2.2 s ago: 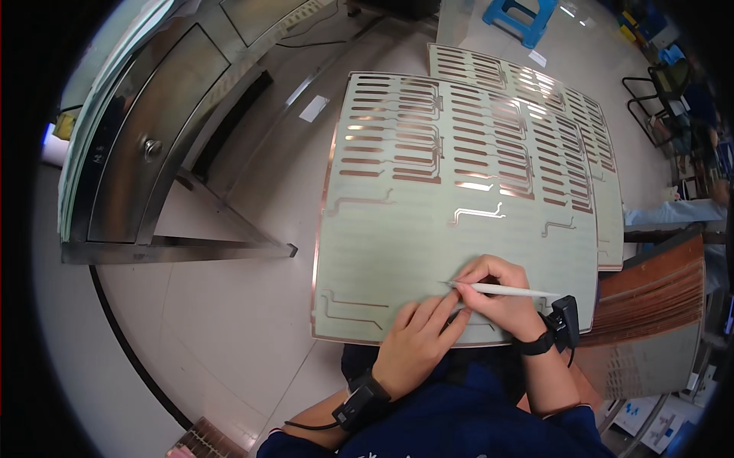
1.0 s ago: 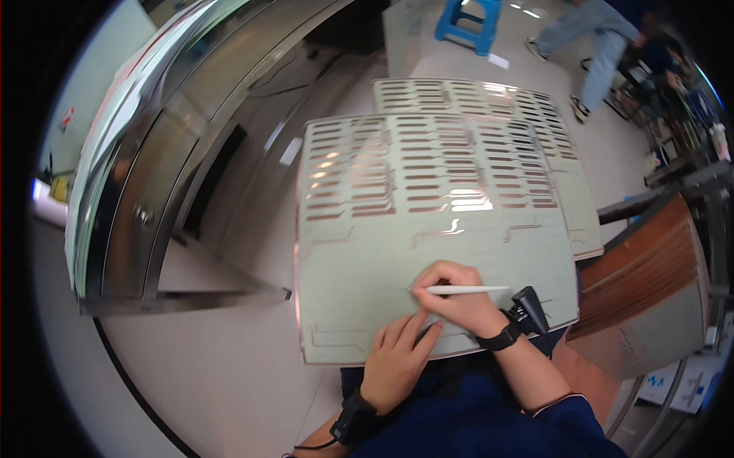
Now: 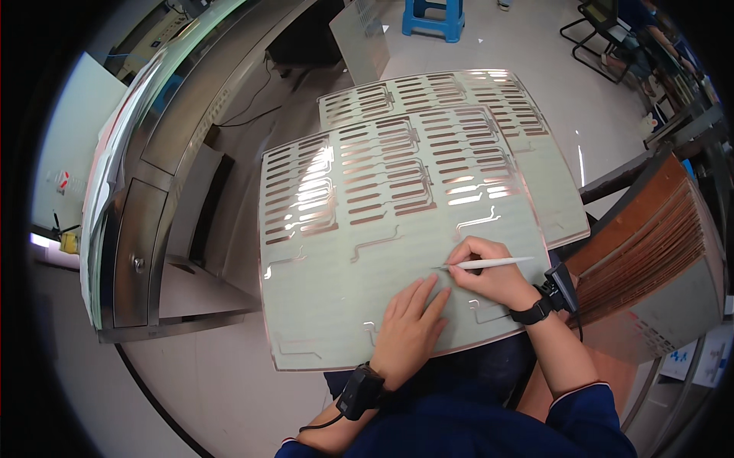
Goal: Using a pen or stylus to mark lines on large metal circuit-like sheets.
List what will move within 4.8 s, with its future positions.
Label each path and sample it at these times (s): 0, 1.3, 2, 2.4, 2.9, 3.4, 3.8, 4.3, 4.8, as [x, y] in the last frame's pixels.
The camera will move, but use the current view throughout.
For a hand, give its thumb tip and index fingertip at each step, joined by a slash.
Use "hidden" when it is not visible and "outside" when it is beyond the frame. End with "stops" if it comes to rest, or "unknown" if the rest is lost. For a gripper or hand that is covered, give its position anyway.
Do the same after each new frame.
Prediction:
white pen-shaped craft knife: [486, 263] [538, 264] [536, 293] [536, 290] [541, 290] [538, 291] [553, 276] [600, 276] [547, 295]
left hand: [440, 323]/[447, 291] [491, 330]/[514, 304] [488, 330]/[512, 305] [490, 330]/[513, 306] [490, 331]/[513, 307] [490, 330]/[512, 307] [477, 310]/[491, 278] [532, 397]/[546, 386] [265, 296]/[245, 277]
right hand: [452, 270]/[456, 265] [510, 265]/[515, 262] [513, 279]/[516, 271] [513, 282]/[516, 273] [513, 286]/[516, 280] [511, 288]/[513, 282] [526, 267]/[530, 260] [585, 252]/[586, 249] [521, 284]/[524, 277]

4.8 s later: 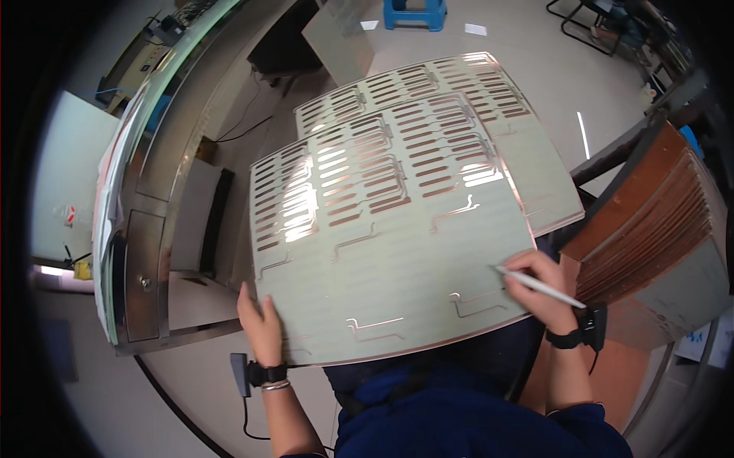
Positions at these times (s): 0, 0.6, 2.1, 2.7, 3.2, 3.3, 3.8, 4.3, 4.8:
white pen-shaped craft knife: [539, 286] [527, 283] [571, 264] [562, 214] [525, 177] [526, 175] [531, 168] [534, 173] [589, 198]
pale green sheet with copper traces: [381, 227] [386, 219] [404, 244] [399, 244] [394, 245] [394, 245] [391, 246] [390, 247] [401, 263]
left hand: [267, 298]/[248, 281] [262, 294]/[273, 297] [261, 276]/[278, 272] [260, 281]/[274, 279] [264, 284]/[274, 280] [264, 285]/[274, 281] [263, 283]/[274, 282] [262, 285]/[275, 284] [273, 287]/[286, 300]
right hand: [511, 275]/[514, 268] [502, 270]/[507, 263] [552, 232]/[542, 224] [548, 176]/[550, 153] [503, 151]/[509, 146] [504, 148]/[510, 145] [504, 139]/[510, 142] [506, 144]/[514, 146] [578, 151]/[572, 141]

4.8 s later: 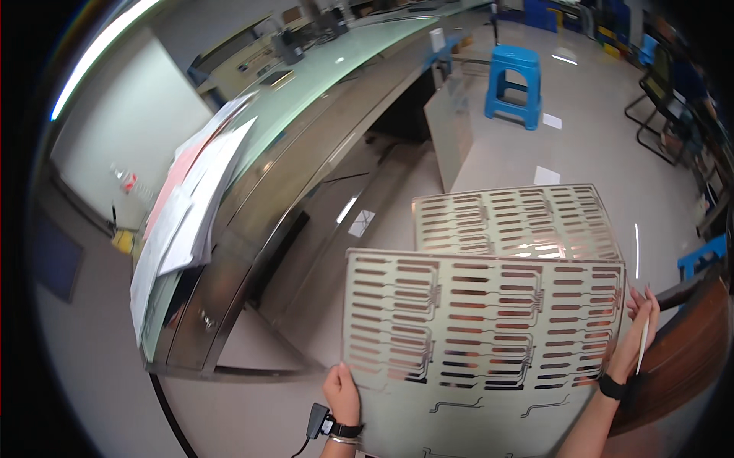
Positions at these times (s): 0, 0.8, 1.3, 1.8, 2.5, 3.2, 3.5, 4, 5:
white pen-shaped craft knife: [643, 341] [702, 373] [660, 408] [628, 427] outside outside outside [486, 457] outside
pale green sheet with copper traces: [473, 372] [445, 240] [508, 356] [504, 347] [509, 343] stops
left hand: [342, 364]/[349, 377] [300, 354]/[294, 343] [381, 347]/[384, 335] [350, 381]/[358, 377] [367, 368]/[383, 369] [372, 363]/[365, 376] [370, 361]/[364, 373] [367, 361]/[364, 373] [371, 365]/[367, 378]
right hand: [647, 301]/[644, 289] [715, 331]/[713, 307] [640, 356]/[632, 348] [635, 397]/[636, 383] [514, 453]/[513, 446] [487, 450]/[486, 447] [480, 451]/[480, 447] [472, 442]/[472, 440] [478, 446]/[475, 443]

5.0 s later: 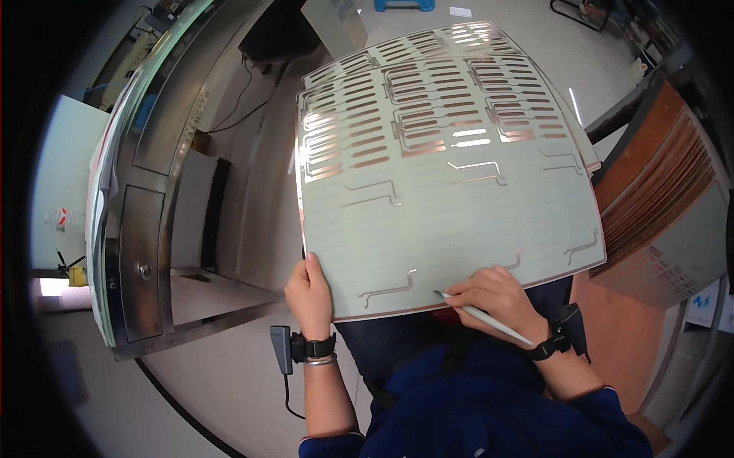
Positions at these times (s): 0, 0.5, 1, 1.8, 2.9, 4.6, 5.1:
white pen-shaped craft knife: [486, 318] [502, 324] [503, 322] [494, 318] [500, 290] [490, 304] [527, 325]
pale green sheet with copper traces: [444, 166] [438, 166] [433, 167] [431, 166] [428, 164] [444, 164] [446, 164]
right hand: [462, 306]/[455, 300] [474, 315]/[467, 310] [476, 313]/[470, 308] [471, 310]/[465, 306] [478, 277]/[473, 266] [472, 293]/[466, 286] [504, 311]/[507, 304]

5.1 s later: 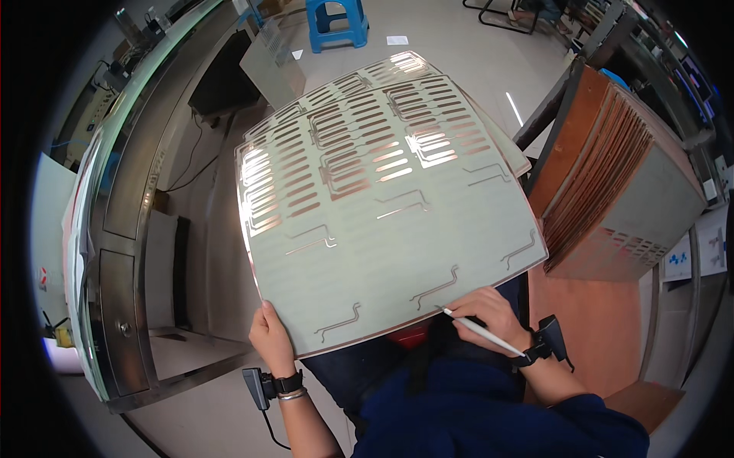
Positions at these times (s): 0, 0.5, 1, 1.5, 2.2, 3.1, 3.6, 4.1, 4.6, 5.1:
white pen-shaped craft knife: [481, 331] [474, 331] [468, 326] [481, 305] [551, 241] [583, 231] hidden hidden hidden [621, 265]
pale green sheet with copper traces: [376, 199] [376, 196] [375, 196] [381, 217] [381, 226] [384, 219] [522, 157] [663, 319] [622, 365] [626, 230]
left hand: [264, 302]/[273, 319] [263, 302]/[272, 320] [262, 302]/[271, 320] [290, 350]/[307, 353] [305, 359]/[322, 365] [297, 349]/[314, 352] [346, 307]/[348, 276] [591, 377]/[596, 332] [602, 375]/[605, 373] [565, 314]/[574, 314]
right hand: [456, 323]/[456, 316] [449, 320]/[452, 315] [445, 314]/[447, 311] [456, 295]/[455, 286] [540, 212]/[535, 200] [559, 202]/[549, 203] [591, 286]/[572, 280] [603, 345]/[594, 337] [618, 382]/[617, 374] [630, 254]/[636, 249]

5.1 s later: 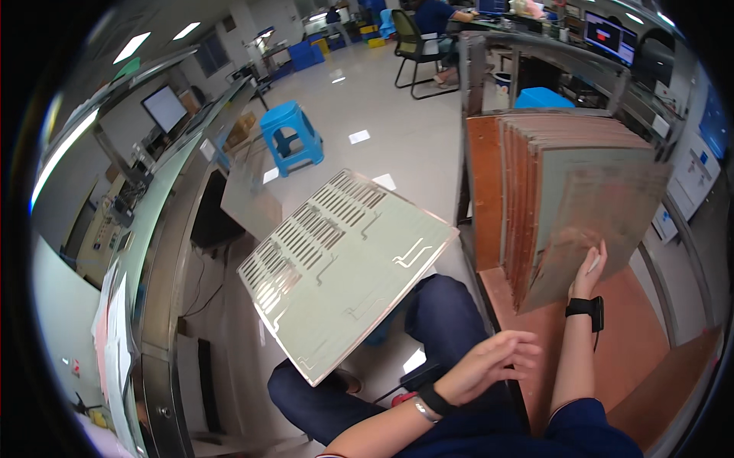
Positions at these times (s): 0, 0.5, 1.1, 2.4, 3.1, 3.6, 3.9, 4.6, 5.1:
white pen-shaped craft knife: [593, 264] [462, 241] [469, 254] [506, 287] [505, 292] [464, 319] [408, 370] stops
pale green sheet with copper traces: [591, 229] [592, 200] stops
pale green sheet with copper traces: [342, 263] [338, 263] [337, 268] [360, 324] [352, 328] [370, 324] [360, 326] stops
left hand: [510, 341]/[529, 337] [286, 375]/[289, 368] [291, 366]/[300, 371] [294, 425]/[303, 426] [390, 374]/[373, 349] [286, 425]/[295, 424] [291, 418]/[299, 420] stops
right hand: [595, 250]/[602, 242] [455, 233]/[454, 217] [459, 245]/[456, 231] [485, 272]/[481, 274] [487, 275]/[485, 274] [435, 306]/[429, 291] [390, 374]/[381, 367] stops

